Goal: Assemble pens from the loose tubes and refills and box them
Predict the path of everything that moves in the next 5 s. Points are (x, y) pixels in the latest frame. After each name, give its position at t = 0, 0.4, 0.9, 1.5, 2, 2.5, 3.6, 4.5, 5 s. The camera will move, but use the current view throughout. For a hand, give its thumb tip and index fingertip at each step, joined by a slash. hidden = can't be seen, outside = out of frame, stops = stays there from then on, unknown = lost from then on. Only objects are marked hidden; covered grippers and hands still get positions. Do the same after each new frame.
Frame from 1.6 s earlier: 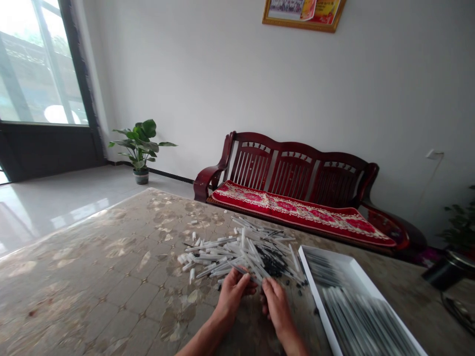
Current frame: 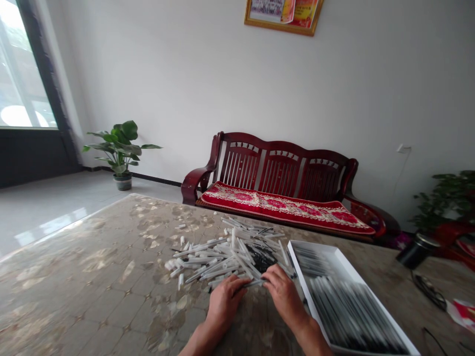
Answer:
translucent pen: (255, 283) (257, 286) (256, 293) (316, 258) hidden hidden hidden hidden hidden
translucent pen: hidden hidden hidden hidden hidden hidden (241, 293) (218, 272) (223, 268)
black ink refill: hidden hidden hidden hidden hidden hidden hidden (279, 281) (269, 284)
left hand: (241, 289)/(251, 283) (244, 291)/(252, 289) (246, 295)/(251, 286) (244, 283)/(246, 292) (246, 290)/(249, 299) (242, 288)/(249, 288) (230, 292)/(244, 287) (222, 263)/(223, 265) (220, 260)/(219, 266)
right hand: (268, 281)/(260, 280) (268, 288)/(261, 289) (274, 290)/(268, 292) (328, 260)/(323, 260) (313, 252)/(308, 253) (264, 273)/(265, 277) (279, 271)/(275, 269) (274, 283)/(270, 286) (270, 284)/(266, 288)

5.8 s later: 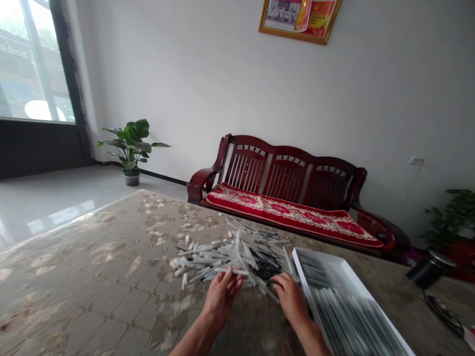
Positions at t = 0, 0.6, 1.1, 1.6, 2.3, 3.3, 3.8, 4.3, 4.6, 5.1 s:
translucent pen: (232, 271) (238, 274) (240, 277) (241, 276) (243, 278) (243, 280) (245, 280) (253, 311) (235, 275) (232, 272)
left hand: (233, 269)/(229, 272) (239, 271)/(234, 272) (240, 272)/(235, 273) (240, 273)/(234, 274) (242, 275)/(236, 276) (244, 277)/(238, 278) (251, 284)/(245, 281) (261, 298)/(260, 315) (239, 270)/(238, 270) (235, 270)/(232, 272)
right hand: (277, 284)/(269, 282) (263, 280)/(260, 282) (257, 281)/(255, 280) (256, 279)/(254, 279) (257, 278)/(256, 292) (257, 276)/(254, 294) (265, 273)/(261, 294) (267, 268)/(267, 286) (285, 278)/(281, 277) (264, 291)/(261, 289)

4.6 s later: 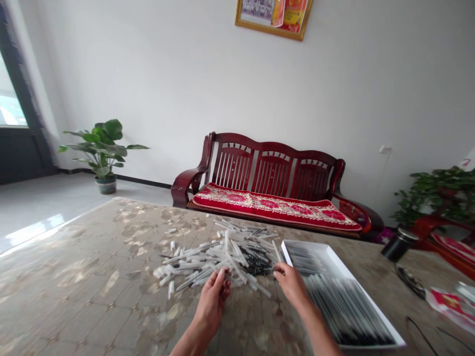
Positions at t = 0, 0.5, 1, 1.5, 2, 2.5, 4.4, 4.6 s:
translucent pen: (225, 276) (221, 273) (228, 277) (230, 278) (232, 279) (238, 280) hidden hidden
left hand: (228, 270)/(228, 270) (224, 271)/(222, 273) (228, 273)/(225, 277) (227, 273)/(225, 277) (232, 276)/(229, 276) (238, 282)/(236, 281) (236, 280)/(231, 278) (236, 280)/(232, 279)
right hand: (275, 271)/(272, 271) (255, 287)/(253, 285) (249, 278)/(246, 279) (249, 279)/(246, 281) (249, 281)/(244, 282) (248, 290)/(243, 285) unknown

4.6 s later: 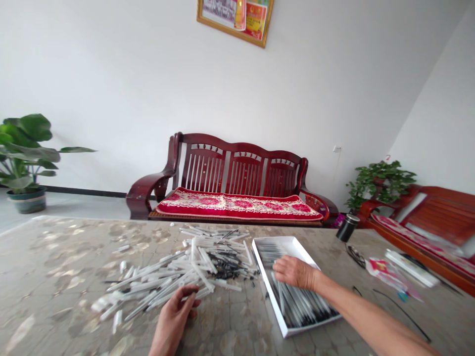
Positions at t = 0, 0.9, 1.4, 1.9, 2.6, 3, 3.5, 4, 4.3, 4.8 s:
translucent pen: hidden hidden hidden (195, 305) (183, 295) (186, 290) (186, 290) (205, 298) (194, 296) (192, 293)
black ink refill: hidden hidden hidden hidden (232, 283) (220, 291) (217, 292) (216, 301) hidden hidden
left hand: (200, 291)/(197, 291) (192, 293)/(193, 292) (200, 298)/(202, 297) (201, 288)/(201, 290) (184, 282)/(180, 294) (182, 282)/(181, 291) (183, 282)/(182, 291) (202, 293)/(203, 295) (196, 286)/(194, 292) (196, 285)/(192, 289)

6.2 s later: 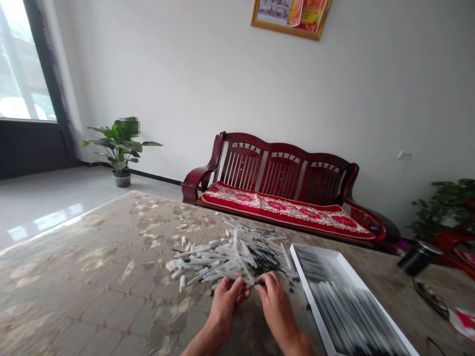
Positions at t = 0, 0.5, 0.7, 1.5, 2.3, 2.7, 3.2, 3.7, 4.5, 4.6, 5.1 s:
translucent pen: (240, 280) (240, 279) (240, 279) (242, 281) (243, 283) (249, 281) (256, 325) (236, 279) (238, 276) (240, 277) (242, 278)
left hand: (244, 277)/(240, 279) (244, 276)/(238, 279) (244, 277)/(239, 280) (244, 278)/(240, 280) (247, 282)/(242, 282) (249, 280)/(251, 286) (265, 307)/(262, 329) (243, 274)/(239, 274) (242, 275)/(236, 274) (243, 276)/(236, 275) (245, 280)/(240, 278)
right hand: (259, 280)/(257, 285) (258, 280)/(255, 282) (257, 281)/(254, 285) (257, 280)/(254, 290) (258, 277)/(256, 297) (268, 275)/(269, 301) (265, 278)/(271, 300) (265, 281)/(262, 282) (260, 281)/(252, 277) (260, 282)/(252, 278) (260, 278)/(257, 278)

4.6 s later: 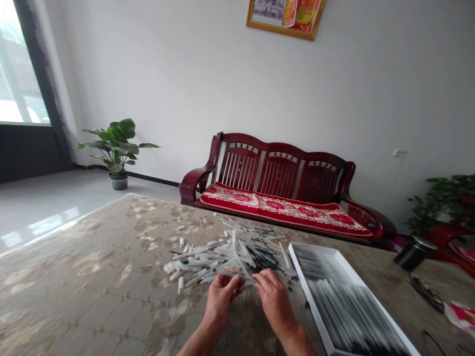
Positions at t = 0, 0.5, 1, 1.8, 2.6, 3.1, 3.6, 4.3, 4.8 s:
translucent pen: (238, 277) (240, 278) (304, 284) (335, 285) hidden hidden hidden hidden hidden
translucent pen tube: hidden hidden hidden hidden (242, 290) (241, 287) (233, 281) (231, 277) (232, 275)
black ink refill: hidden hidden hidden hidden hidden hidden hidden (281, 271) (256, 279)
left hand: (241, 276)/(235, 275) (244, 280)/(238, 278) (249, 284)/(243, 275) (241, 304)/(250, 301) (242, 315)/(252, 316) (245, 280)/(244, 287) (236, 273)/(232, 276) (234, 270)/(230, 276) (229, 272)/(226, 275)
right hand: (259, 281)/(250, 278) (258, 278)/(256, 278) (315, 264)/(310, 257) (335, 275)/(333, 275) (249, 282)/(245, 280) (253, 293)/(245, 289) (281, 273)/(277, 270) (286, 274)/(281, 273) (265, 280)/(260, 283)

